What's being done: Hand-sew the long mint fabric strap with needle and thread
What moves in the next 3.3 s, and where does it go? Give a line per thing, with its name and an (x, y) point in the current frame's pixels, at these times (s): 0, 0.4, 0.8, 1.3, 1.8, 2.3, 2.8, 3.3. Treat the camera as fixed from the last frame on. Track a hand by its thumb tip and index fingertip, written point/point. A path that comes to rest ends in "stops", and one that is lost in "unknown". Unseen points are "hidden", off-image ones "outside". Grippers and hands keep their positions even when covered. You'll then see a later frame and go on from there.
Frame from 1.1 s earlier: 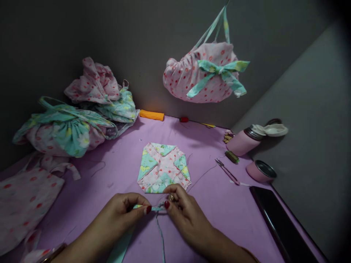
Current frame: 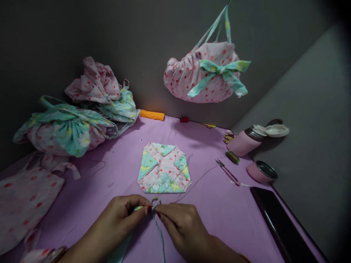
long mint fabric strap: (152, 209) (153, 211) (152, 211) (153, 213) (148, 193) (145, 189) (144, 189) (157, 214)
sewing needle with dark thread: (191, 188) (191, 189) (191, 188) (192, 184) (195, 176) (196, 174) (198, 179) (203, 178)
left hand: (151, 207)/(157, 213) (151, 209)/(160, 211) (148, 213)/(150, 220) (153, 215)/(163, 219) (146, 197)/(151, 196) (142, 189)/(144, 189) (140, 191)/(142, 187) (148, 215)/(157, 217)
right hand: (161, 216)/(152, 222) (161, 216)/(153, 199) (161, 216)/(151, 214) (154, 205)/(149, 194) (243, 152)/(239, 149) (260, 149)/(265, 151) (239, 157)/(240, 152) (156, 206)/(155, 210)

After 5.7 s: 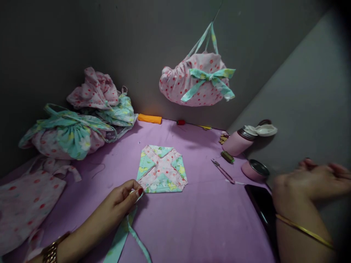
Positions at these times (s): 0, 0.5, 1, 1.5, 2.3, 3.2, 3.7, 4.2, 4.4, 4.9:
long mint fabric strap: (138, 199) (142, 204) (143, 204) (151, 208) (151, 208) (146, 205) (143, 204) (155, 206) (149, 204) (151, 208)
left hand: (145, 189)/(142, 199) (147, 194)/(144, 206) (148, 194)/(142, 206) (150, 204)/(151, 212) (150, 207)/(155, 213) (87, 185)/(94, 176) unknown
right hand: (299, 150)/(300, 151) (161, 194)/(167, 206) (195, 164)/(200, 174) (148, 215)/(150, 221) (155, 208)/(152, 214) (167, 213)/(161, 219) (167, 211)/(161, 218) (166, 211)/(161, 217) (166, 211)/(161, 216) (165, 209)/(160, 213)

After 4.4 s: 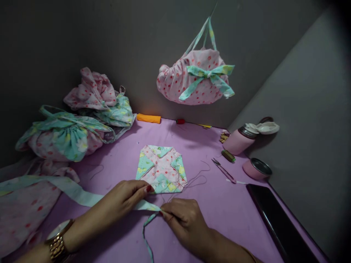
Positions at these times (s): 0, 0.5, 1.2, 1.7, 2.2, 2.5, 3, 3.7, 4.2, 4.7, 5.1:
left hand: (152, 187)/(152, 200) (144, 208)/(139, 222) (146, 208)/(148, 208) (147, 200)/(146, 210) (144, 202)/(150, 206) (145, 202)/(148, 207) (146, 203)/(149, 210) (149, 209)/(150, 222) (147, 209)/(146, 219) (149, 204)/(144, 219) (150, 205)/(148, 219)
right hand: (165, 213)/(160, 219) (164, 211)/(159, 215) (166, 207)/(161, 211) (167, 208)/(161, 212) (167, 208)/(160, 212) (167, 207)/(159, 211) (167, 206)/(161, 210) (166, 209)/(160, 215) stops

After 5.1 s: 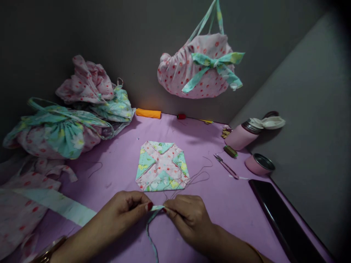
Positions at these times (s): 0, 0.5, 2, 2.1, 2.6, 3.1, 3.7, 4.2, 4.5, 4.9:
long mint fabric strap: (156, 207) (158, 207) (156, 204) (156, 204) (158, 202) (158, 199) (158, 202) (162, 205) (161, 205) (160, 203)
left hand: (153, 203)/(151, 217) (151, 207)/(159, 215) (150, 204)/(146, 212) (150, 203)/(146, 212) (150, 202)/(153, 209) (146, 198)/(150, 208) (162, 203)/(162, 208) (159, 204)/(163, 207) (159, 203)/(159, 211) (159, 202)/(161, 209)
right hand: (168, 209)/(164, 214) (169, 208)/(164, 215) (171, 205)/(164, 210) (170, 205)/(164, 210) (170, 205)/(163, 210) (168, 202)/(165, 209) (165, 203)/(162, 205) (168, 199)/(168, 207) (176, 190)/(170, 182) (168, 204)/(164, 213)

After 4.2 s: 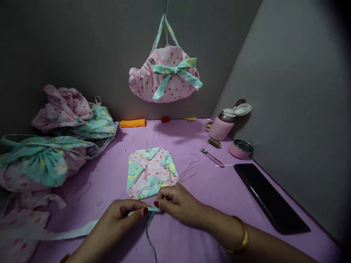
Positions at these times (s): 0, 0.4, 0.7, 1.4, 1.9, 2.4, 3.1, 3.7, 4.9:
long mint fabric strap: (151, 210) (151, 209) (149, 208) (148, 209) (149, 209) (149, 209) (145, 213) (77, 234) (152, 213)
left hand: (149, 209)/(154, 211) (148, 208)/(151, 216) (148, 207)/(152, 213) (148, 208)/(154, 210) (147, 213)/(153, 214) (146, 216)/(149, 221) (148, 217)/(155, 222) (146, 215)/(154, 221) (150, 212)/(153, 219)
right hand: (156, 202)/(158, 209) (162, 192)/(157, 185) (156, 207)/(154, 216) (154, 211)/(148, 218) (155, 211)/(150, 213) (155, 211)/(147, 202) (150, 202)/(145, 196) (146, 203)/(149, 204) (215, 141)/(219, 142)

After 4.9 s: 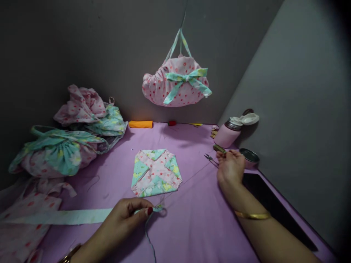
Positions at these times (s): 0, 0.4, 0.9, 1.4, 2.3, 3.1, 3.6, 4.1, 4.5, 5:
long mint fabric strap: (155, 210) (155, 208) (155, 209) (154, 209) (152, 204) (150, 205) (149, 205) (148, 210) (150, 215) (147, 211)
sewing needle with dark thread: (186, 180) (193, 177) (197, 168) (197, 170) (188, 175) stops
left hand: (153, 208)/(156, 217) (154, 207)/(156, 215) (153, 208)/(155, 215) (154, 206)/(155, 215) (149, 200)/(148, 208) (149, 195)/(140, 209) (149, 199)/(148, 206) (153, 200)/(149, 204) (153, 203)/(150, 210) (152, 199)/(148, 205)
right hand: (221, 148)/(225, 149) (166, 203)/(164, 202) (207, 152)/(208, 156) (205, 154)/(207, 154) (158, 214)/(159, 218) (154, 217)/(156, 220) (154, 210)/(150, 216) (154, 206)/(147, 206) (153, 207)/(151, 214) (152, 207)/(151, 212)

